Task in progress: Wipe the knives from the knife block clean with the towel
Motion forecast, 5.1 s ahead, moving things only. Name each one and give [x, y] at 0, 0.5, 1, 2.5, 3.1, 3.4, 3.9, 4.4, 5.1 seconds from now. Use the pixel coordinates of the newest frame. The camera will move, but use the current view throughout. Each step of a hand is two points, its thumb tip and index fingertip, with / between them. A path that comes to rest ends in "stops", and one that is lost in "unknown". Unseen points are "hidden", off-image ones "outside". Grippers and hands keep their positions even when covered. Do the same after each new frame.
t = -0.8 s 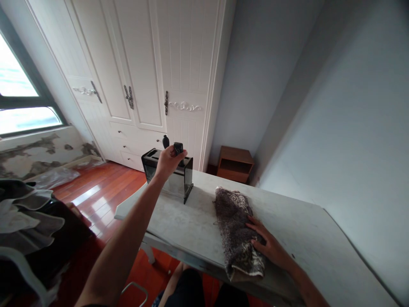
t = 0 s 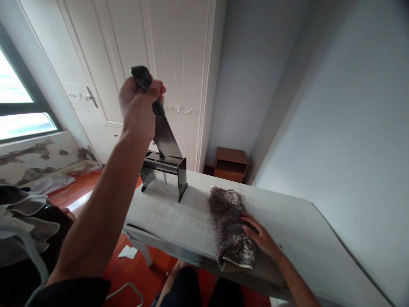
cleaver with black handle: [160, 124] [202, 171] [223, 188] [253, 198] [254, 207] [251, 206] [249, 202] [247, 192] [244, 192]
brown patterned towel: [231, 228] [231, 228] [237, 233] [249, 226] [265, 219] [265, 219] [263, 221] [254, 224] [257, 218]
left hand: [161, 85]/[153, 82] [191, 169]/[181, 170] [208, 192]/[207, 198] [251, 212]/[249, 212] [245, 215]/[245, 211] [237, 210]/[234, 209] [236, 208]/[234, 209] [244, 205]/[241, 205] [241, 207]/[239, 202]
right hand: [245, 228]/[241, 219] [238, 220]/[246, 214] [255, 213]/[250, 215] [258, 197]/[257, 198] [280, 195]/[277, 196] [278, 196]/[282, 197] [274, 198]/[277, 198] [266, 198]/[262, 200] [256, 204]/[257, 205]

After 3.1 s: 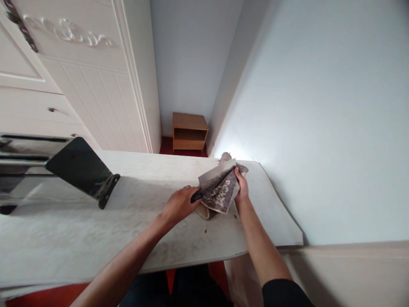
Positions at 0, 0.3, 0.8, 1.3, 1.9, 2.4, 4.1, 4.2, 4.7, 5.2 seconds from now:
cleaver with black handle: [212, 180] [208, 180] [205, 177] [204, 167] [202, 167] [205, 165] hidden [201, 160] [198, 164] [203, 171]
brown patterned towel: [220, 193] [221, 193] [219, 196] [210, 204] [214, 197] [210, 201] [206, 208] [206, 207] [213, 204] [223, 182]
left hand: [199, 200]/[200, 193] [191, 195]/[188, 194] [190, 194]/[187, 194] [198, 188]/[196, 187] [196, 190]/[193, 184] [194, 195]/[192, 191] unknown
right hand: [236, 168]/[232, 168] [234, 169]/[237, 168] [230, 173]/[232, 171] [221, 175]/[218, 176] [211, 186]/[213, 185] [202, 195]/[199, 195] [204, 190]/[207, 183] [205, 187]/[207, 181] [219, 171]/[216, 170] [229, 155]/[221, 156]

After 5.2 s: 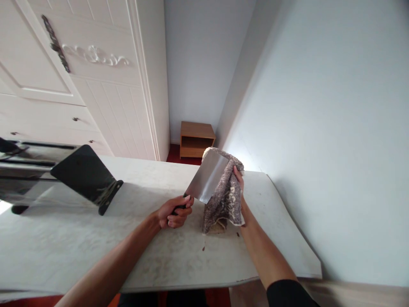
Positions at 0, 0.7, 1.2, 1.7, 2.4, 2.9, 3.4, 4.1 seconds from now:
cleaver with black handle: [204, 182] [195, 171] [207, 186] [212, 193] [198, 180] [210, 174] [200, 169] [202, 170]
brown patterned towel: [226, 194] [210, 215] [214, 214] [221, 207] [210, 217] [215, 209] [209, 215] [220, 188]
left hand: [189, 198]/[185, 206] [186, 184]/[187, 196] [197, 196]/[194, 203] [202, 205]/[196, 206] [190, 208]/[196, 208] [199, 197]/[198, 203] [196, 192]/[195, 202] [195, 189]/[197, 200]
right hand: [233, 166]/[224, 166] [213, 186]/[207, 188] [213, 184]/[211, 182] [228, 178]/[227, 181] [202, 188]/[197, 190] [216, 176]/[214, 174] [206, 180]/[202, 180] [233, 172]/[230, 169]

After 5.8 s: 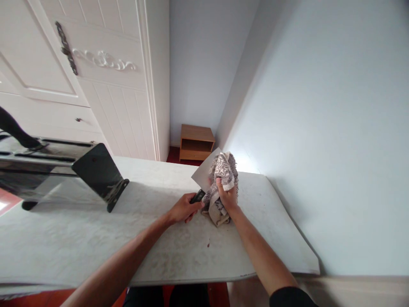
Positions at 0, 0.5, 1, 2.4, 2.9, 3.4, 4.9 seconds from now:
cleaver with black handle: [206, 176] [195, 164] [195, 163] [209, 171] [213, 170] [197, 168] [198, 176]
brown patterned towel: [222, 188] [204, 205] [204, 206] hidden [215, 222] [218, 209] hidden
left hand: [206, 203]/[198, 205] [197, 191]/[191, 198] [196, 194]/[195, 195] [185, 195]/[188, 182] [188, 192]/[190, 181] [176, 189]/[177, 181] [167, 184]/[172, 180]
right hand: [216, 181]/[217, 177] [210, 186]/[210, 180] [197, 197]/[196, 191] unknown

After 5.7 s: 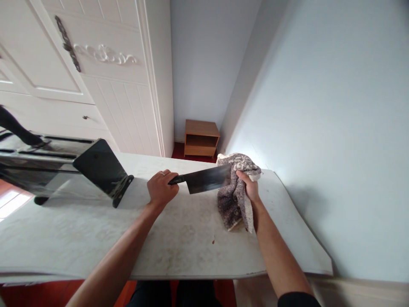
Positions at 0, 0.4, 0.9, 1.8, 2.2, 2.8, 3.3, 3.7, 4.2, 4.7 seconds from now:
cleaver with black handle: [202, 179] [199, 170] [180, 149] [215, 166] [226, 162] [225, 158] [225, 162] [220, 161] [231, 164] [224, 153]
brown patterned towel: [235, 192] [234, 195] [223, 201] [216, 213] [221, 206] [212, 214] [218, 215] [220, 215] [222, 215] [217, 216]
left hand: [172, 183]/[177, 177] [170, 181]/[174, 175] [188, 186]/[189, 179] [209, 200]/[203, 200] [205, 192]/[201, 200] [201, 198]/[202, 196] [210, 201]/[206, 205] [210, 193]/[207, 203] [204, 190]/[210, 203] [207, 193]/[206, 201]
right hand: [236, 172]/[238, 167] [236, 171]/[236, 167] [225, 173]/[218, 174] [211, 178]/[209, 177] [225, 171]/[218, 171] [207, 183]/[208, 180] [212, 179]/[210, 176] unknown

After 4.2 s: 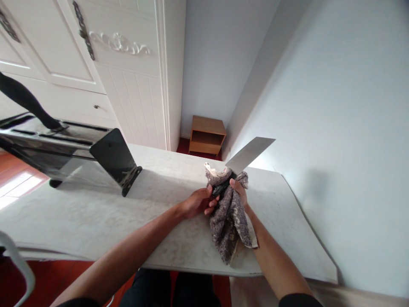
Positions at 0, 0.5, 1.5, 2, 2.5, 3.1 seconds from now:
cleaver with black handle: [242, 162] [235, 151] [232, 151] [236, 159] [228, 163] [235, 169]
brown patterned towel: [229, 212] [224, 213] [222, 218] [223, 217] [225, 214] [233, 208]
left hand: [212, 186]/[217, 200] [215, 190]/[213, 197] [213, 192]/[209, 197] [211, 194]/[208, 193] [207, 200]/[205, 195] [209, 193]/[206, 193]
right hand: [229, 180]/[217, 192] [217, 188]/[212, 193] [216, 180]/[216, 175] [219, 178]/[218, 174] [221, 180]/[221, 174] [246, 169]/[239, 167]

